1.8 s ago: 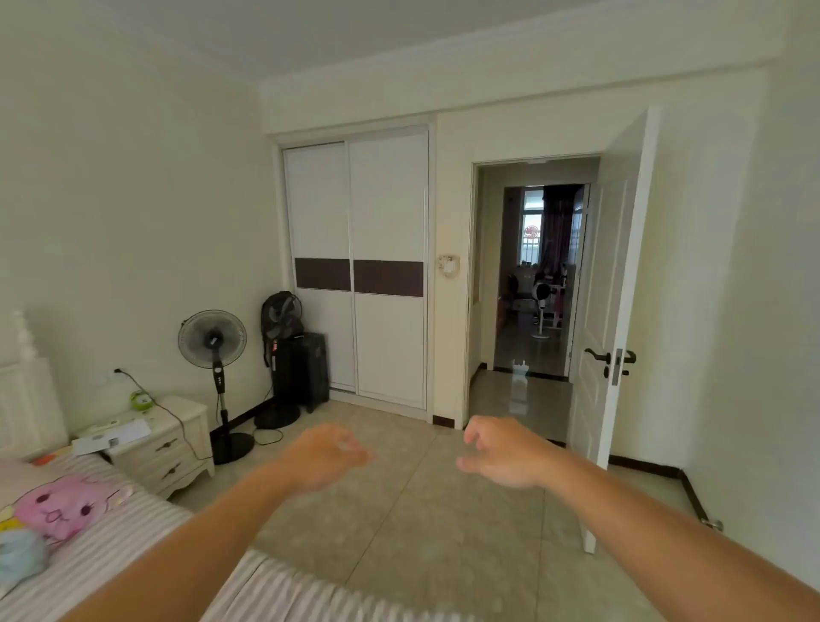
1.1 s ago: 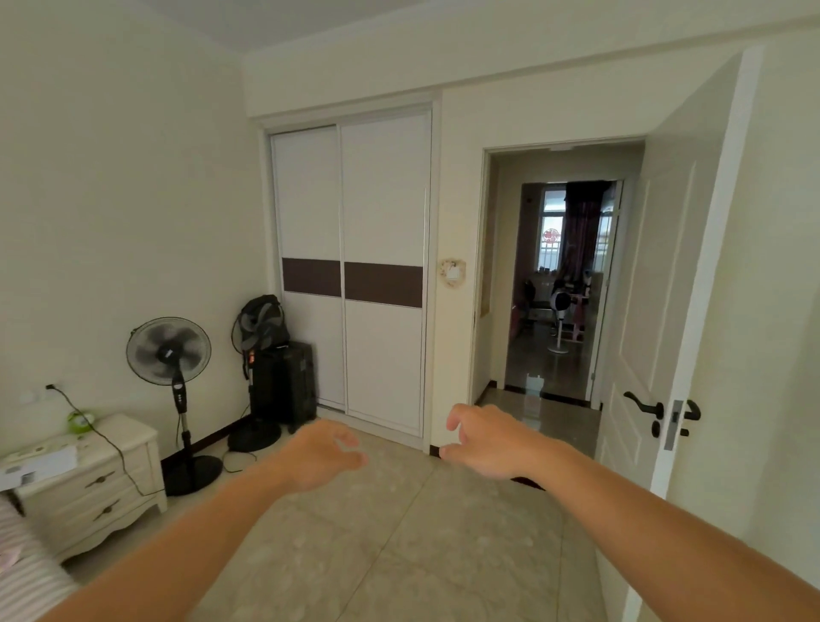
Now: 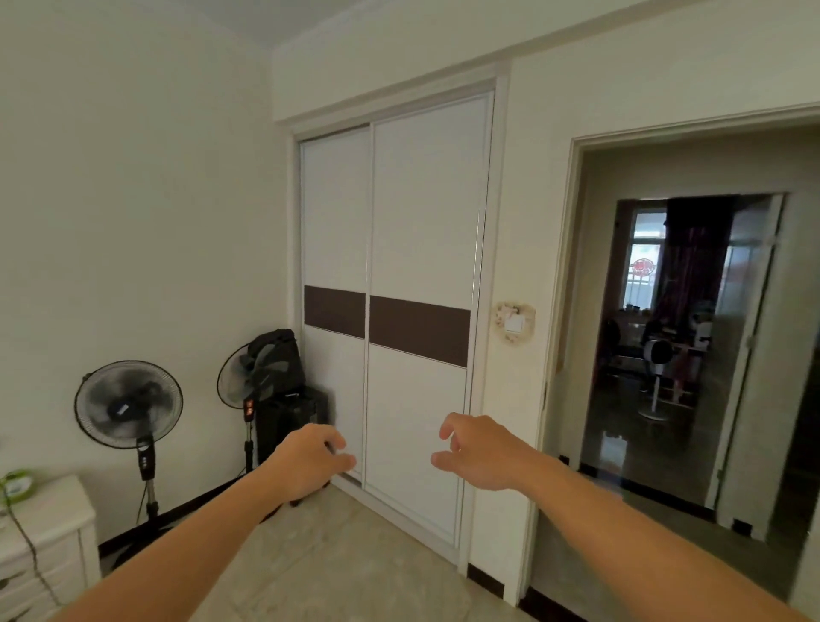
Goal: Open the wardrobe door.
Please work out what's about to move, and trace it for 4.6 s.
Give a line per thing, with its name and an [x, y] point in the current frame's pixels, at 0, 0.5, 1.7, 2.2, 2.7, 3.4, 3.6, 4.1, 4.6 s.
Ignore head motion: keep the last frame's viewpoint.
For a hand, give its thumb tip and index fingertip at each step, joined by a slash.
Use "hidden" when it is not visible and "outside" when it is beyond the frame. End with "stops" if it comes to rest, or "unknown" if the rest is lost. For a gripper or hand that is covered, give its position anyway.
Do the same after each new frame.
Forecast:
white sliding wardrobe door with brown stripe: [420, 321] [420, 321] [420, 321] [432, 295] [450, 291] [427, 289] [416, 287] [389, 283] [362, 281]
left hand: [356, 456]/[350, 444] [376, 378]/[372, 374] [410, 316]/[412, 314] [453, 313]/[463, 307] [468, 305]/[473, 305] [450, 303]/[454, 304] [441, 301]/[444, 302] [414, 299]/[415, 300] [391, 294]/[392, 296]
right hand: [430, 453]/[440, 431] [413, 371]/[419, 364] [421, 326]/[428, 324] [454, 325]/[466, 319] [456, 325]/[471, 322] [444, 320]/[451, 317] [435, 320]/[440, 317] [412, 316]/[415, 313] [387, 312]/[393, 310]

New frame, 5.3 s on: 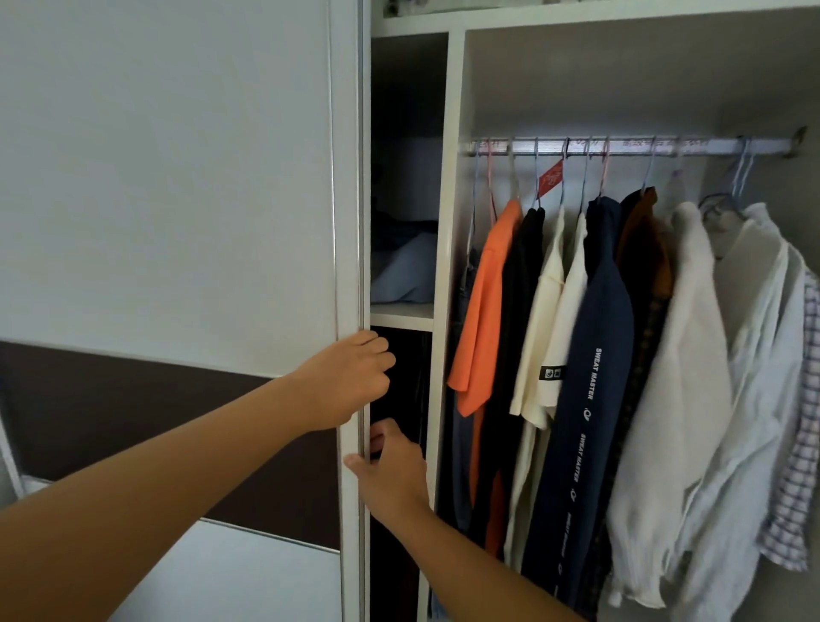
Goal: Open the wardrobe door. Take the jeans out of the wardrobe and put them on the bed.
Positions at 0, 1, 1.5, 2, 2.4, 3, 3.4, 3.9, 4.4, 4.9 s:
white sliding wardrobe door with brown stripe: [179, 321] [200, 311] [267, 229] stops
light blue jeans on pale wire hanger: [461, 449] [461, 449] [461, 449] [461, 449] [461, 449] [473, 377] [468, 369] [484, 352] [493, 365] [523, 379]
left hand: [334, 389]/[348, 402] [374, 399]/[384, 389] [473, 305]/[479, 294] [489, 277]/[494, 268] [495, 280]/[509, 274] [514, 292]/[530, 254] [490, 257]/[497, 235] [489, 249]/[486, 215] [489, 237]/[486, 219] [516, 233]/[509, 213]
right hand: [348, 452]/[362, 435] [372, 433]/[384, 411] [473, 357]/[477, 347] [500, 233]/[491, 220] [478, 228]/[476, 231] [487, 226]/[483, 227] [499, 192]/[499, 197] [519, 175]/[526, 181] [553, 202]/[560, 208] [644, 191]/[641, 220]

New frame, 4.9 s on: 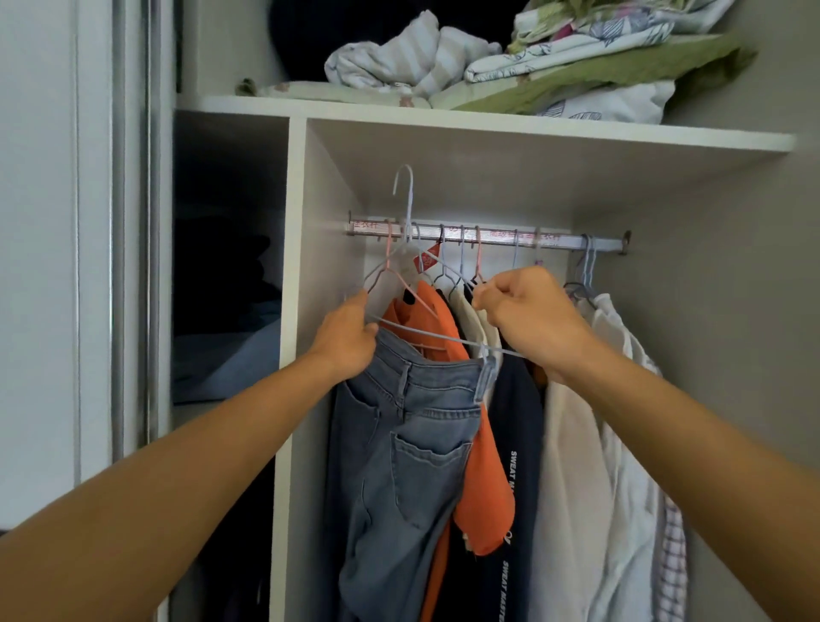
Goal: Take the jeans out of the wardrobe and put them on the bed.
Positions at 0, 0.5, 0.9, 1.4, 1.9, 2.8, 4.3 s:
light blue jeans on pale wire hanger: [397, 481] [432, 529] outside outside hidden hidden hidden
left hand: [372, 321]/[368, 299] [383, 281]/[398, 289] [416, 282]/[437, 301] outside unknown
right hand: [483, 287]/[484, 315] [601, 306]/[602, 346] outside unknown

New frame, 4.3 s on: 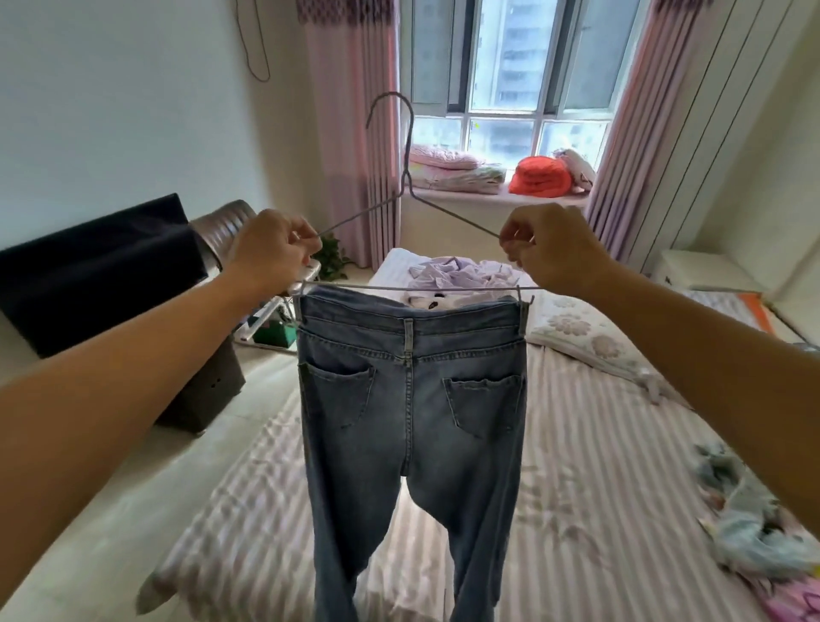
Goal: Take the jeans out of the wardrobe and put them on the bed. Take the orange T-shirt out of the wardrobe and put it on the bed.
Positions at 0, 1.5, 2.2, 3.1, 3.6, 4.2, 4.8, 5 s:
light blue jeans on pale wire hanger: [410, 455] [421, 447] [422, 496] [431, 464] [414, 462] stops
left hand: [320, 241]/[320, 241] [393, 390]/[395, 389] [400, 441]/[401, 440] [412, 393]/[406, 389] [427, 383]/[420, 370] [380, 380]/[366, 360] outside unknown
right hand: [506, 244]/[499, 244] [478, 393]/[473, 395] [480, 440]/[475, 441] [480, 400]/[487, 396] [472, 390]/[475, 386] [429, 372]/[431, 355] outside outside

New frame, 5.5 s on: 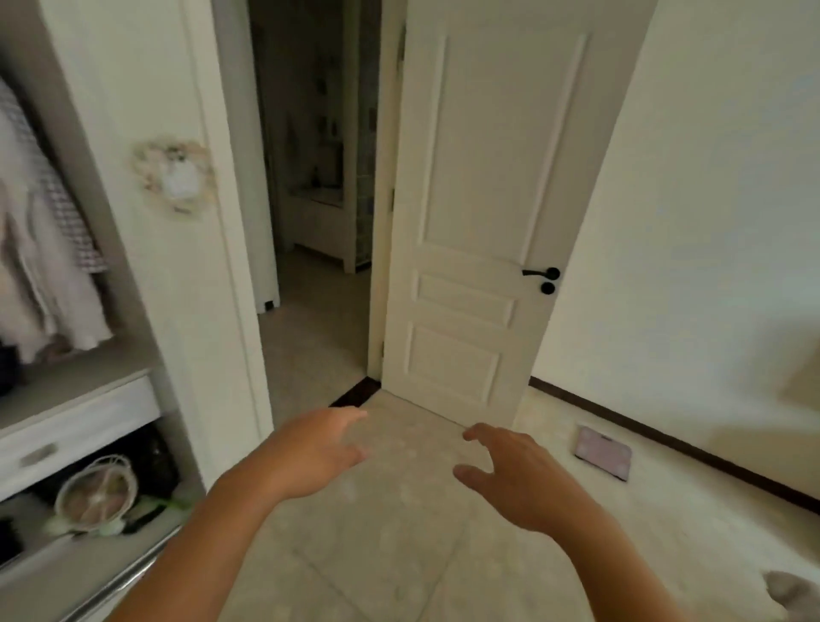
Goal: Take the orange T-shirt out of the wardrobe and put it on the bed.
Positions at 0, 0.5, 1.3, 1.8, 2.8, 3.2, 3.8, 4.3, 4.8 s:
left hand: [377, 443]/[377, 405] [71, 382]/[74, 357] outside outside outside outside outside outside outside
right hand: [452, 458]/[458, 423] [133, 371]/[149, 346] outside outside outside outside outside outside outside

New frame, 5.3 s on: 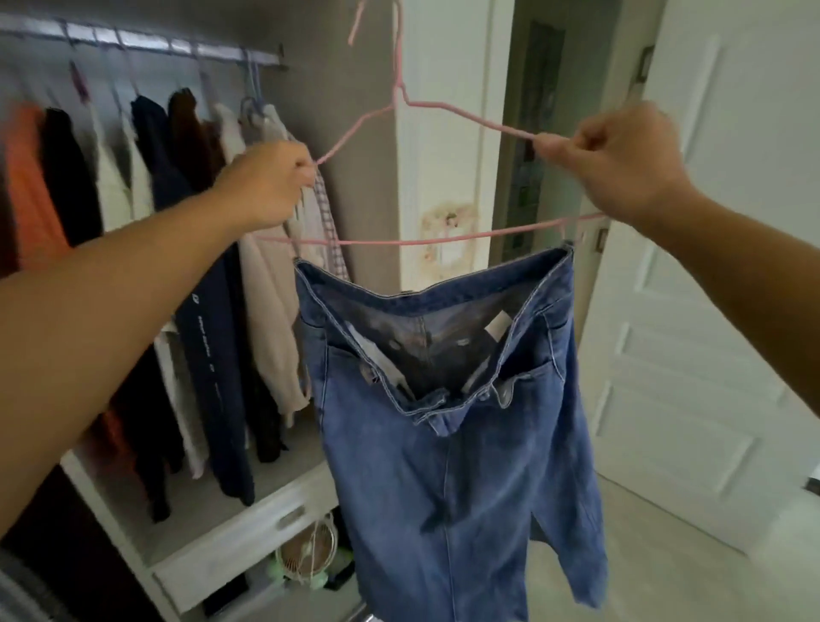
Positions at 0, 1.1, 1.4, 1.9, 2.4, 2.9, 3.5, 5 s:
left hand: [304, 172]/[307, 192] outside unknown

